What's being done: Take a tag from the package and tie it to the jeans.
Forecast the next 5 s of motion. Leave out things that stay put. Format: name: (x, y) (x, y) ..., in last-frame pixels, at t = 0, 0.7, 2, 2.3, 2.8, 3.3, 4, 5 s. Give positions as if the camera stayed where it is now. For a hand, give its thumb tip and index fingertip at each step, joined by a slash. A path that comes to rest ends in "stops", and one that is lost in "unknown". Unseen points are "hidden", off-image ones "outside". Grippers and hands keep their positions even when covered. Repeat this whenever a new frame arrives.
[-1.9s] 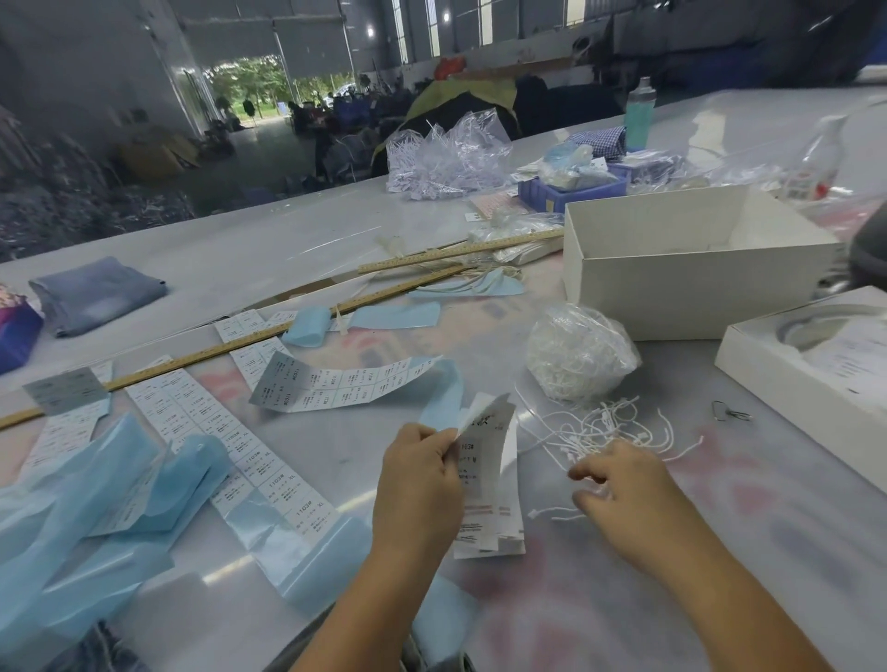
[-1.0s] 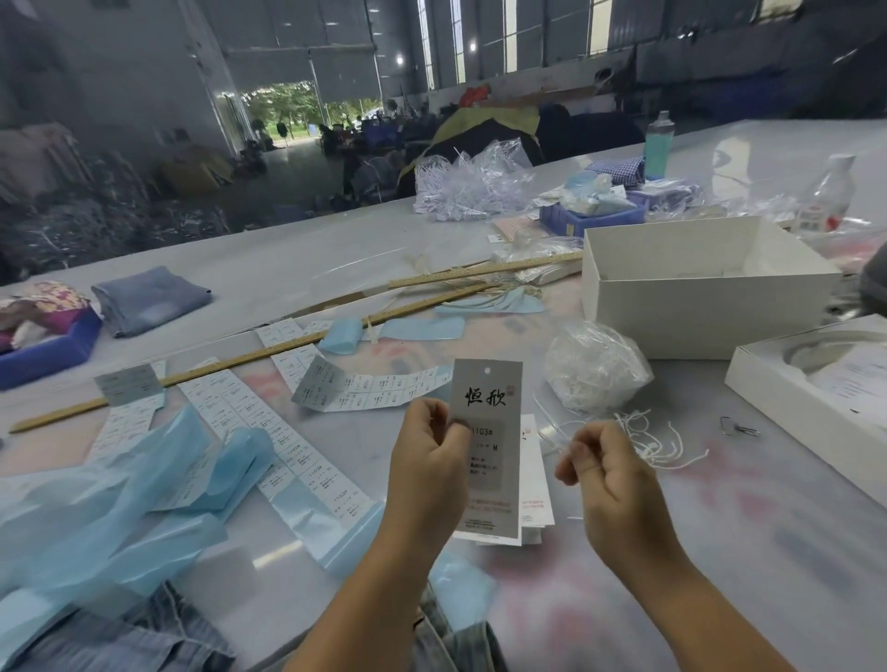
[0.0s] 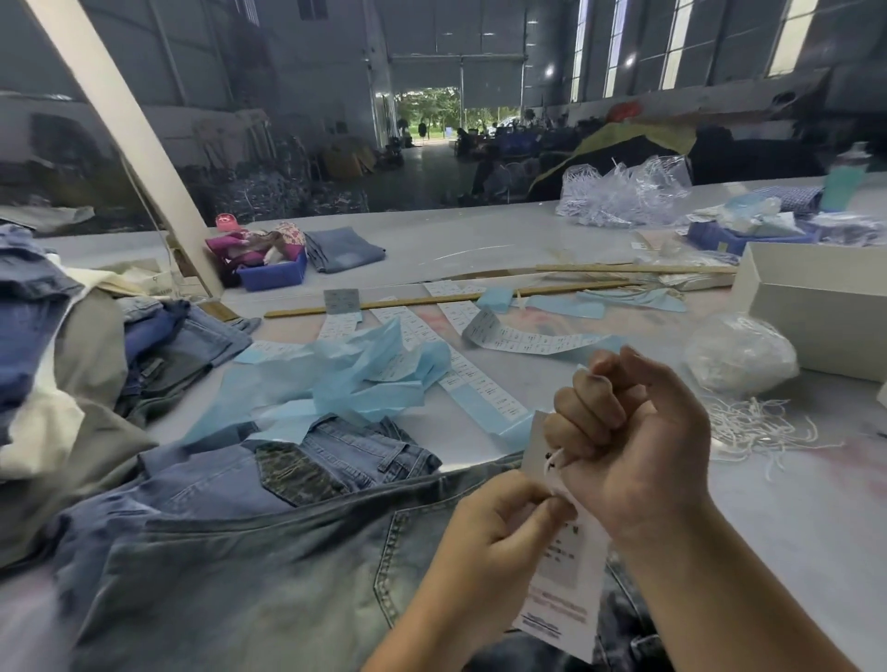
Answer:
white printed hang tag: (568, 547) (505, 597) (556, 655) outside (546, 648) (573, 666) outside (515, 664)
white tag string: (634, 425) (528, 547) hidden hidden (507, 532) (495, 537) (511, 528) (533, 545)
left hand: (581, 503)/(581, 515) (543, 562)/(516, 568) (547, 571)/(581, 545) (536, 552)/(556, 564) (469, 518)/(475, 523) (486, 500)/(495, 513) (503, 507)/(504, 514) (489, 521)/(497, 533)
right hand: (614, 356)/(608, 376) (519, 555)/(520, 564) (560, 542)/(576, 583) (537, 565)/(572, 608) (566, 546)/(548, 541) (556, 545)/(542, 545) (512, 569)/(514, 590) (591, 580)/(554, 539)

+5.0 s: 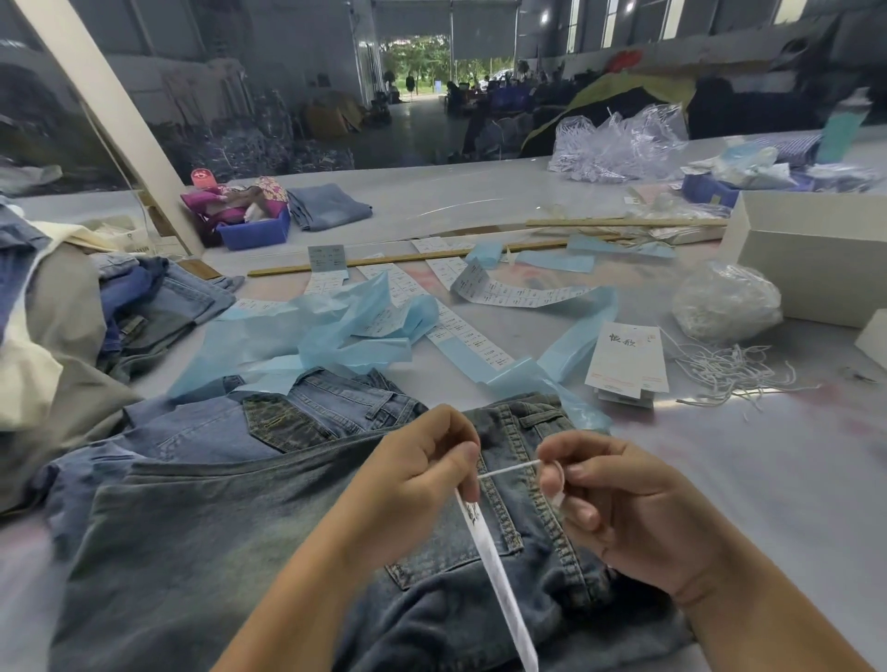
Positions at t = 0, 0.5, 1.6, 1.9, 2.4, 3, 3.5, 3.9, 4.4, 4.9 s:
white printed hang tag: (496, 575) (549, 594) (713, 611) outside hidden hidden hidden (742, 654) (612, 567) (611, 585)
white tag string: (516, 468) (532, 493) (657, 510) (642, 494) hidden hidden hidden (605, 494) (623, 495) (650, 471)
dark faded jeans: (298, 540) (298, 540) (413, 538) (412, 539) (399, 534) (388, 531) stops
left hand: (473, 450)/(480, 460) (515, 475)/(518, 487) (648, 532)/(631, 533) (631, 484)/(624, 489) (595, 502)/(641, 498) (608, 520)/(624, 522) (606, 503)/(609, 516) (571, 469)/(583, 473) (580, 458)/(585, 460) (641, 470)/(648, 482)
right hand: (570, 496)/(536, 463) (538, 479)/(556, 498) (648, 527)/(676, 574) (629, 506)/(653, 546) (610, 523)/(651, 560) (610, 533)/(642, 556) (611, 523)/(643, 552) (629, 534)/(621, 530) (711, 482)/(706, 477) (678, 519)/(646, 476)

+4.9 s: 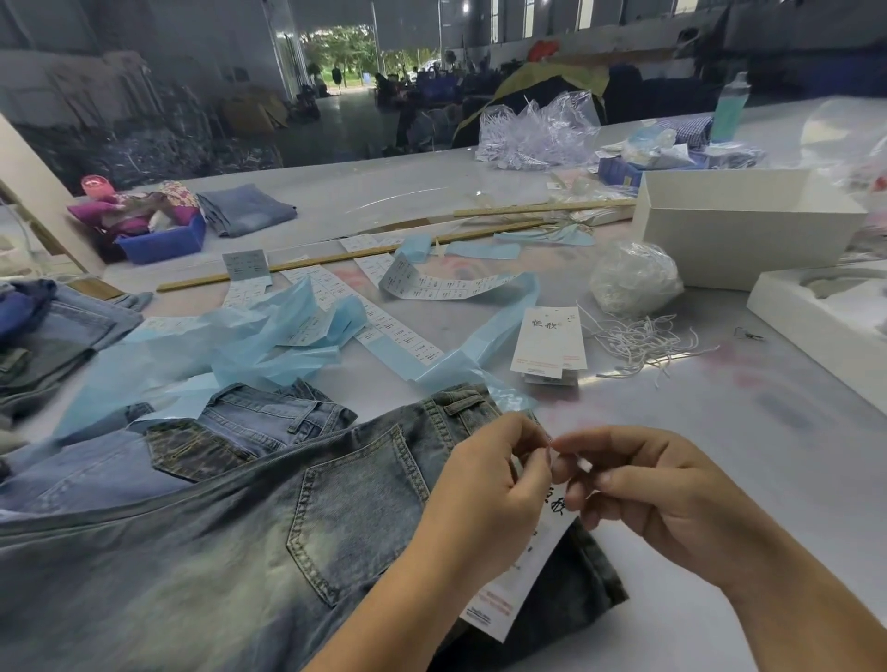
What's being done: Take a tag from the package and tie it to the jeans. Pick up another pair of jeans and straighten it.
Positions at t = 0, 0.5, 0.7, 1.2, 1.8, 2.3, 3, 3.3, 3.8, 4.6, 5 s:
white printed hang tag: (524, 568) (543, 548) (541, 556) (533, 554) (526, 549) (506, 550) hidden hidden hidden hidden hidden
white tag string: (554, 450) (561, 455) (570, 455) (572, 462) (566, 473) (563, 473) hidden hidden hidden hidden (571, 493)
dark faded jeans: (291, 547) (291, 547) (291, 547) (291, 547) (291, 547) (291, 547) (275, 534) (275, 522) (276, 514) (194, 506) (23, 644)
blue jeans with camouflage pocket: (166, 450) (166, 450) (166, 450) (166, 450) (166, 450) (166, 450) (166, 450) (166, 450) (169, 468) (133, 441) (221, 469)
left hand: (546, 450)/(553, 462) (555, 452)/(560, 464) (562, 455)/(567, 467) (561, 456)/(569, 471) (557, 460)/(560, 474) (565, 473)/(558, 477) (287, 440)/(279, 432) (263, 480)/(232, 443) (202, 462)/(165, 442) (83, 488)/(63, 454) unknown
right hand: (583, 493)/(552, 455) (576, 445)/(562, 445) (577, 451)/(564, 440) (576, 458)/(576, 447) (562, 464)/(560, 456) (560, 473)/(563, 473) (446, 416)/(444, 431) (285, 432)/(298, 419) (237, 460)/(290, 405) (334, 439)/(347, 404) (375, 475)/(392, 418)

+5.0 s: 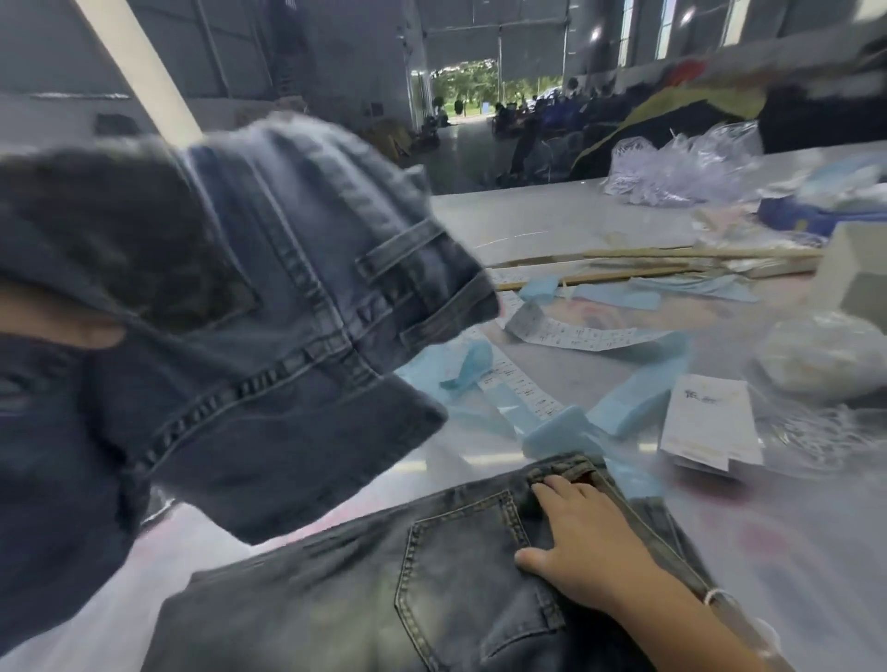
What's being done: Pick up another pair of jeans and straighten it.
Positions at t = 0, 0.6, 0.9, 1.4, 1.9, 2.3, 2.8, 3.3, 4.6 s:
blue jeans with camouflage pocket: (358, 500) (502, 591) (499, 594) (383, 578) (358, 539) (345, 522) (375, 583) (389, 485) (457, 569)
right hand: (510, 547)/(526, 482) (671, 556)/(658, 537) (668, 563)/(648, 561) (511, 545)/(514, 479) (460, 600)/(463, 525) (532, 551)/(493, 518) (626, 543)/(622, 518) (559, 584)/(535, 498) (590, 625)/(565, 522)

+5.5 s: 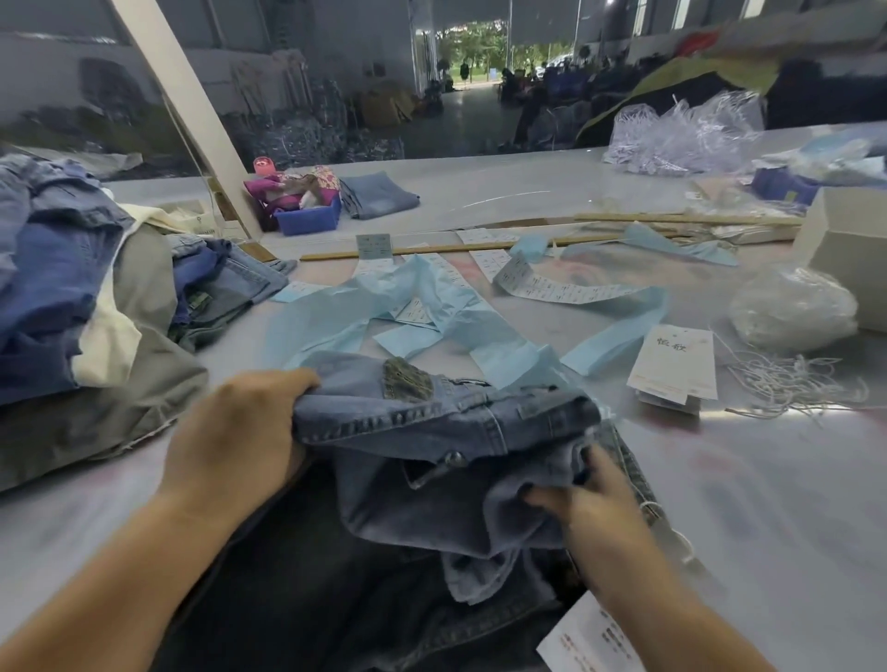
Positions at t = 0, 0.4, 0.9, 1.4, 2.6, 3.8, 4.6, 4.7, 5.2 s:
blue jeans with camouflage pocket: (423, 450) (406, 511) (446, 489) (401, 512) (436, 498) (387, 526) (403, 570) (402, 574) (411, 569)
left hand: (294, 438)/(316, 407) (277, 570)/(307, 502) (403, 464)/(408, 441) (569, 538)/(546, 452) (628, 478)/(579, 477) (542, 463)/(500, 473) (476, 475)/(486, 480) (483, 479)/(489, 478) (490, 457)/(487, 475)
right hand: (522, 492)/(525, 450) (599, 464)/(606, 452) (597, 435)/(612, 396) (584, 474)/(607, 407) (639, 448)/(647, 467) (542, 469)/(518, 462) (548, 458)/(547, 428) (545, 459)/(542, 429) (483, 451)/(502, 465)

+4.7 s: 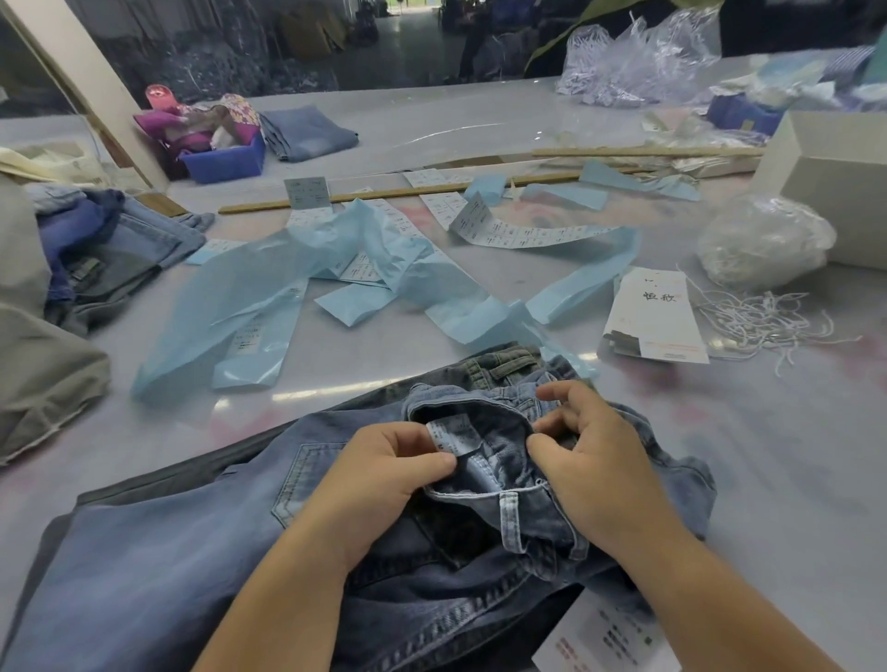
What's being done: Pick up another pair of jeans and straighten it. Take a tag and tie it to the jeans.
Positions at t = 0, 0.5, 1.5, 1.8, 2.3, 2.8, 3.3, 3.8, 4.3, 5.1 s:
blue jeans with camouflage pocket: (374, 554) (383, 548) (407, 507) (420, 498) (469, 459) stops
long blue label backing strip: (249, 280) (249, 280) (249, 280) (249, 280) (249, 280) (249, 280) (238, 250) (233, 237) stops
curled blue label strip: (430, 280) (430, 280) (430, 280) (430, 280) (430, 280) (430, 280) (430, 280) (430, 280) (372, 263) (379, 248)
flat label strip with blue end: (254, 339) (254, 339) (254, 339) (254, 339) (254, 339) (254, 339) (254, 339) (254, 339) (254, 339) (297, 278)
left hand: (460, 465)/(466, 462) (466, 441)/(464, 460) (453, 450)/(463, 477) (469, 408)/(462, 440) (495, 307)/(507, 305) (372, 323)/(353, 279) (274, 286)/(273, 288) (324, 307)/(318, 270) (319, 290)/(314, 275) (347, 334)/(341, 312)
right hand: (528, 434)/(524, 401) (457, 433)/(480, 446) (494, 428)/(535, 453) (508, 421)/(532, 425) (506, 294)/(497, 289) (426, 307)/(421, 300) (407, 327)/(399, 308) (365, 326)/(354, 295) (376, 337)/(381, 334) (363, 339)/(364, 331)

